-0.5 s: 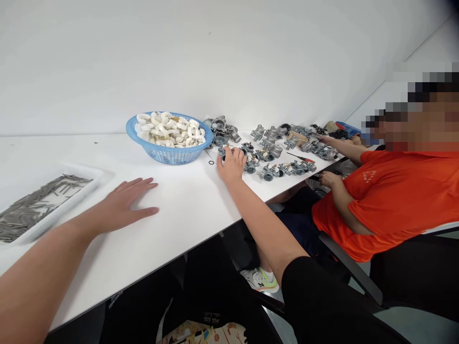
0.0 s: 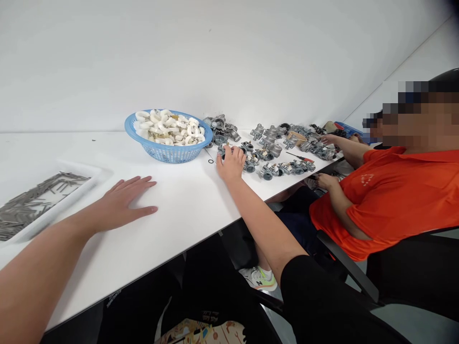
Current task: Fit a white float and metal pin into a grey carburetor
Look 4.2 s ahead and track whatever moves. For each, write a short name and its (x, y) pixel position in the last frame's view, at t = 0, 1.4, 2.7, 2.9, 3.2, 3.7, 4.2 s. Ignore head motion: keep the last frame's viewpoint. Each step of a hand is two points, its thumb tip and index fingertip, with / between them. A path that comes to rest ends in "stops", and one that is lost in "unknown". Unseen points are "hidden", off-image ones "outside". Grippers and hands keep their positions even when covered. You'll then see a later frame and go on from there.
right hand: (220, 155)/(224, 148) (210, 164)/(207, 160) (216, 166)/(222, 161) (215, 164)/(222, 161) (217, 161)/(222, 159) (217, 158)/(223, 157) (214, 155)/(225, 152)

